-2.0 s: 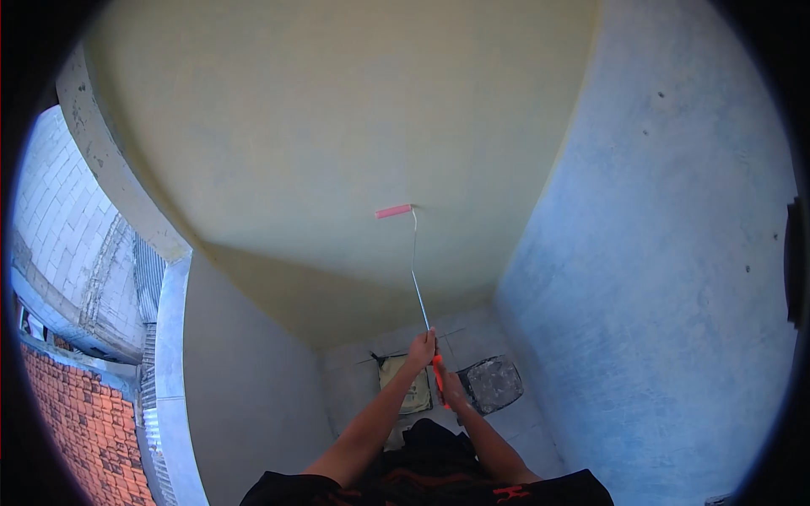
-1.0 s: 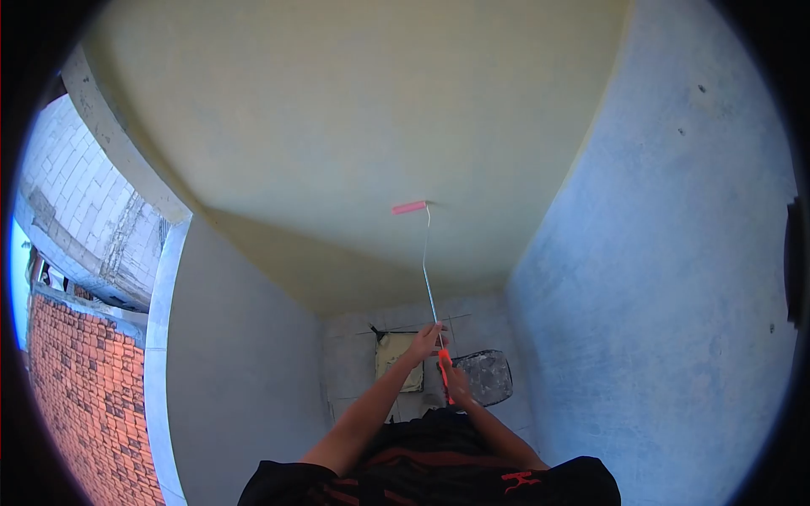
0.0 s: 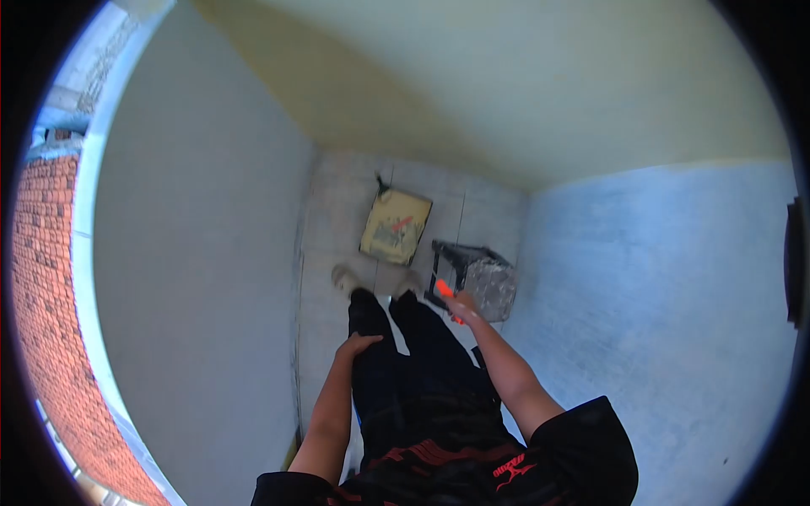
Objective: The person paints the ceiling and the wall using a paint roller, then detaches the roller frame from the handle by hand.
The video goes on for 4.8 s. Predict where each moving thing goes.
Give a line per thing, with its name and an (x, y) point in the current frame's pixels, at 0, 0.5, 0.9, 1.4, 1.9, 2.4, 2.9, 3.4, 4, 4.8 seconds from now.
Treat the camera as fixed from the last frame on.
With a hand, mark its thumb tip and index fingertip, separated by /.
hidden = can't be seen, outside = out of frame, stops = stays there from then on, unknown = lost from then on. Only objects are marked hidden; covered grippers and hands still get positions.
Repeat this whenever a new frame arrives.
long paint roller with orange handle: (424, 266) (401, 248) (399, 245) (400, 273) (399, 262) (396, 262) (394, 261) (394, 258) (401, 270) (400, 256)
left hand: (382, 338)/(358, 329) (380, 350)/(351, 334) (378, 350)/(350, 335) (382, 351)/(353, 336) (381, 350)/(353, 334) (379, 350)/(353, 334) (381, 299)/(374, 297) (383, 253)/(379, 254) (382, 268)/(384, 279) (386, 258)/(385, 268)
right hand: (441, 296)/(449, 307) (406, 270)/(410, 285) (402, 265)/(403, 280) (401, 299)/(404, 314) (394, 285)/(397, 301) (392, 286)/(396, 302) (394, 284)/(396, 300) (395, 281)/(399, 299) (404, 292)/(408, 307) (401, 278)/(404, 293)

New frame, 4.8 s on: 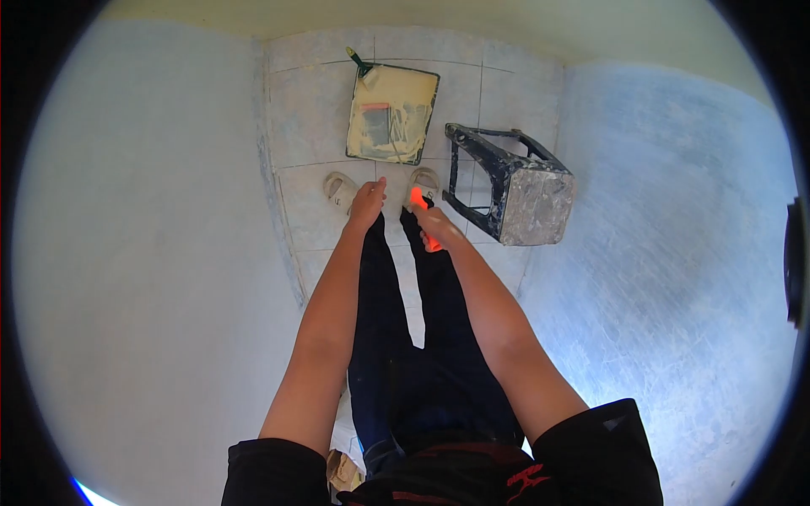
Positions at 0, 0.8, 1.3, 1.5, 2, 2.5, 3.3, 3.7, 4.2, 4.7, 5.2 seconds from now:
long paint roller with orange handle: (404, 171) (411, 190) (400, 173) (409, 192) (407, 187) (404, 180) (457, 293) hidden hidden hidden hidden
left hand: (381, 176)/(384, 188) (442, 204)/(413, 206) (428, 193)/(412, 200) (439, 227)/(413, 220) (437, 220)/(413, 211) (430, 204)/(414, 206) (326, 357)/(332, 325) unknown
right hand: (411, 204)/(418, 226) (421, 236)/(425, 251) (406, 224)/(413, 231) (413, 251)/(420, 254) (411, 240)/(412, 250) (408, 227)/(408, 239) (476, 402)/(474, 395) outside unknown

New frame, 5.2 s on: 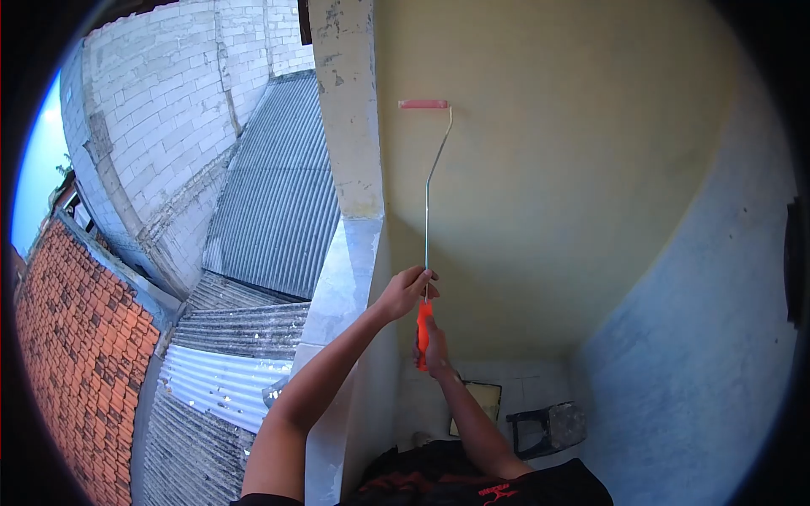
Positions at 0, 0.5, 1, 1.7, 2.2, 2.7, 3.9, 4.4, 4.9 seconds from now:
long paint roller with orange handle: (427, 228) (421, 236) (416, 214) (409, 189) (408, 240) (404, 208) (407, 263) (412, 279) (402, 230)
left hand: (428, 269)/(436, 281) (421, 277)/(430, 289) (417, 250)/(428, 263) (406, 219)/(419, 236) (406, 268)/(415, 282) (402, 235)/(413, 242) (408, 297)/(414, 295) (410, 313)/(415, 313) (400, 265)/(406, 264)
right hand: (433, 316)/(418, 340) (427, 324)/(415, 348) (422, 300)/(410, 327) (412, 274)/(401, 305) (408, 317)/(399, 345) (406, 293)/(392, 323) (411, 342)/(393, 362) (409, 358)/(396, 372) (385, 318)/(385, 322)

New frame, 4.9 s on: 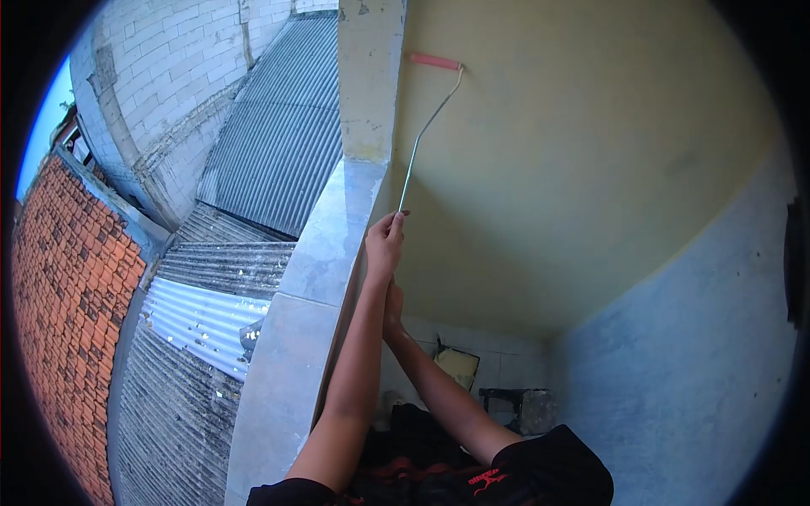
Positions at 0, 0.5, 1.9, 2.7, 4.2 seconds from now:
long paint roller with orange handle: (408, 180) (402, 203) (398, 218) (394, 246) (396, 266)
left hand: (400, 218)/(407, 219) (396, 237)/(402, 237) (393, 254)/(396, 255) (388, 278)/(389, 280) (396, 292)/(401, 296)
right hand: (374, 275)/(373, 279) (387, 290)/(368, 302) (377, 307)/(367, 317) (364, 335)/(364, 342) (389, 334)/(379, 348)

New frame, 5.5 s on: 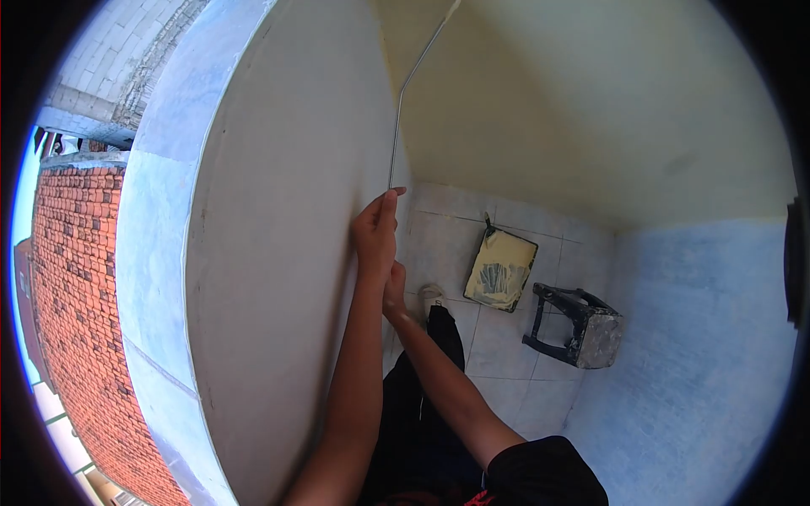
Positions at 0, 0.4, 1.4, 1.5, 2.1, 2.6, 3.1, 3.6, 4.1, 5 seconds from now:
long paint roller with orange handle: (395, 139) (412, 212) (420, 196) (412, 183) (417, 204) (425, 228) (429, 236) (445, 210) (450, 221) (427, 217)
left hand: (393, 196)/(403, 196) (408, 243)/(413, 246) (420, 244)/(428, 247) (418, 236)/(427, 240) (416, 240)/(424, 245) (420, 248)/(424, 250) (427, 258)/(435, 242) (445, 211)/(447, 219) (452, 225)/(459, 219) (422, 243)/(428, 235)
right hand: (384, 254)/(369, 267) (395, 297)/(383, 310) (411, 300)/(401, 314) (411, 293)/(402, 307) (408, 289)/(398, 304) (415, 291)/(402, 310) (410, 325)/(400, 339) (429, 245)/(427, 253) (428, 305)/(431, 301) (406, 284)/(408, 284)

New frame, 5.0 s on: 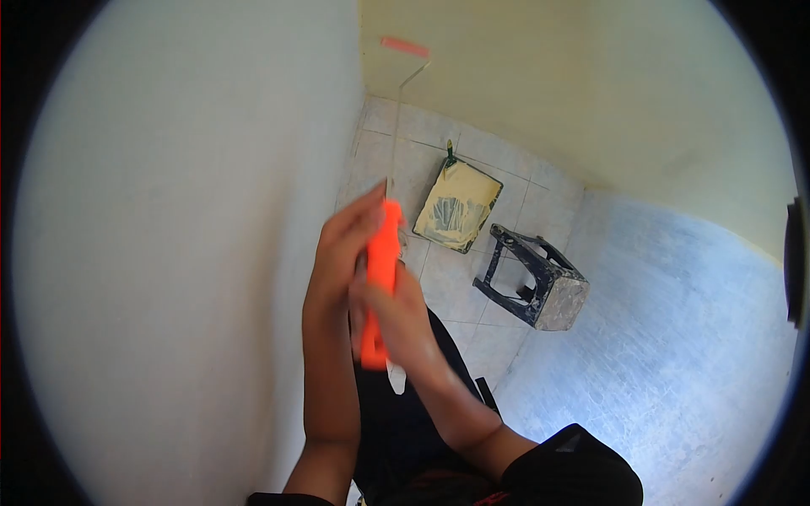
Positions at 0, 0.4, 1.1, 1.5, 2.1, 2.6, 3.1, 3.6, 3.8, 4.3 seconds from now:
long paint roller with orange handle: (392, 164) (383, 143) (374, 121) (358, 192) (376, 133) (374, 163) (417, 168) (442, 144) (456, 185) (412, 144)
left hand: (380, 209)/(389, 188) (374, 170)/(385, 158) (368, 142)/(378, 138) (328, 329)/(348, 223) (364, 153)/(375, 142) (361, 220)/(367, 180) (409, 217)/(408, 187) (441, 166)/(441, 153) (447, 264)/(440, 208) (407, 166)/(413, 152)
right hand: (354, 283)/(356, 277) (355, 219)/(355, 225) (352, 168)/(351, 174) (301, 408)/(304, 375) (346, 188)/(347, 193) (335, 284)/(340, 267) (400, 258)/(397, 257) (427, 199)/(423, 206) (413, 341)/(415, 316) (389, 202)/(389, 205)

